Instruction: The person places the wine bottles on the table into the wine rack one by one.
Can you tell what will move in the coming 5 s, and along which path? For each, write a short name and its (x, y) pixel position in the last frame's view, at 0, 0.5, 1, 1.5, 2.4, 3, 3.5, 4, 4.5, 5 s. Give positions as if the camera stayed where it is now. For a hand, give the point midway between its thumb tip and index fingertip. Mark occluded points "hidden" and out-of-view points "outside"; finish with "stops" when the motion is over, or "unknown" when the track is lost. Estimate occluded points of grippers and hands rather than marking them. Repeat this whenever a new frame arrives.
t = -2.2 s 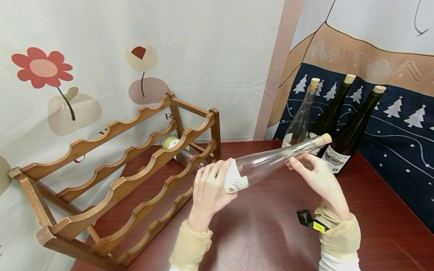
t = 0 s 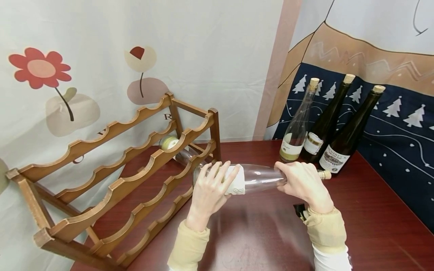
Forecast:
clear glass wine bottle with cork: (256, 178) (256, 181) (253, 183) (248, 184) (238, 186) (233, 186) (229, 186) (221, 189) (212, 191) (203, 191)
left hand: (229, 178) (231, 183) (199, 161) (161, 159) (151, 159) stops
right hand: (276, 180) (275, 182) (271, 182) (265, 184) (255, 187) (250, 188) (244, 191) (238, 195) (231, 199) (222, 203)

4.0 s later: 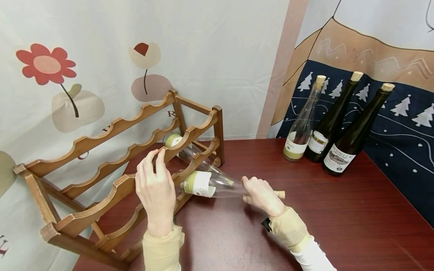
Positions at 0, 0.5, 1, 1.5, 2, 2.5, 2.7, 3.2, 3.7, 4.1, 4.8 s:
clear glass wine bottle with cork: (224, 187) (215, 189) (206, 189) (198, 186) (191, 184) (186, 181) (184, 180) (182, 178) stops
right hand: (241, 193) (234, 197) (225, 200) (213, 201) (202, 198) (196, 194) (194, 193) (193, 193) (190, 192) (189, 193) (200, 198)

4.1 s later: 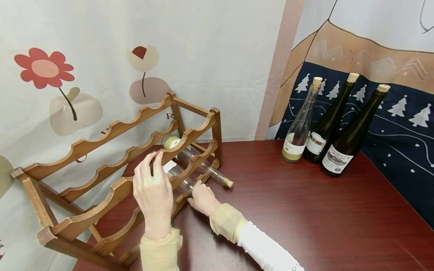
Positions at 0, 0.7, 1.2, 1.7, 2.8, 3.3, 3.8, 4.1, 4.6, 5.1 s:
right hand: (187, 195) (198, 200) (197, 199) (196, 199) (196, 198) stops

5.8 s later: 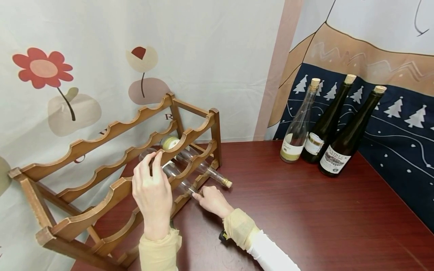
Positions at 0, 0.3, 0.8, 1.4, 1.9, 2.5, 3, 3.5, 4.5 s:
clear glass wine bottle with cork: (299, 124) (299, 124) (299, 124) (299, 124) (299, 124) (299, 124) (299, 125) (301, 126) (302, 135)
right hand: (191, 199) (191, 196) (201, 187) (242, 143) (289, 111) (309, 96) (304, 94) (303, 98) (304, 107)

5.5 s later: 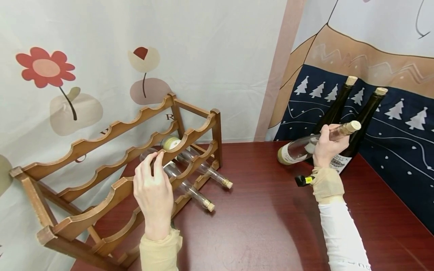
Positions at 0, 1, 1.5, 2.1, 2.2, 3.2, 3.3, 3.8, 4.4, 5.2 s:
clear glass wine bottle with cork: (308, 146) (305, 159) (298, 166) (286, 172) (285, 173) (279, 180) (278, 180) (277, 181) (273, 180) (260, 172)
right hand: (324, 126) (332, 146) (328, 153) (317, 158) (316, 158) (318, 163) (318, 164) (317, 164) (309, 159) (290, 150)

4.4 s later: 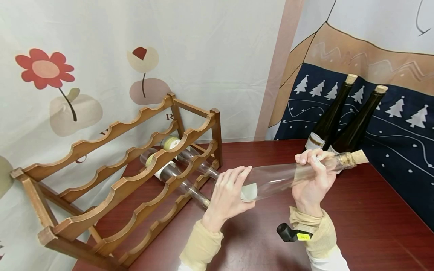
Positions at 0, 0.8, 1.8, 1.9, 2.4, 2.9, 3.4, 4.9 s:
clear glass wine bottle with cork: (273, 179) (259, 172) (249, 169) (248, 169) (247, 171) (248, 173) (249, 174) (249, 181)
left hand: (247, 185) (237, 179) (226, 175) (225, 176) (225, 176) (226, 176) (227, 176) (229, 182)
right hand: (309, 158) (289, 149) (282, 165) (282, 162) (274, 163) (269, 166) (271, 167) (276, 183)

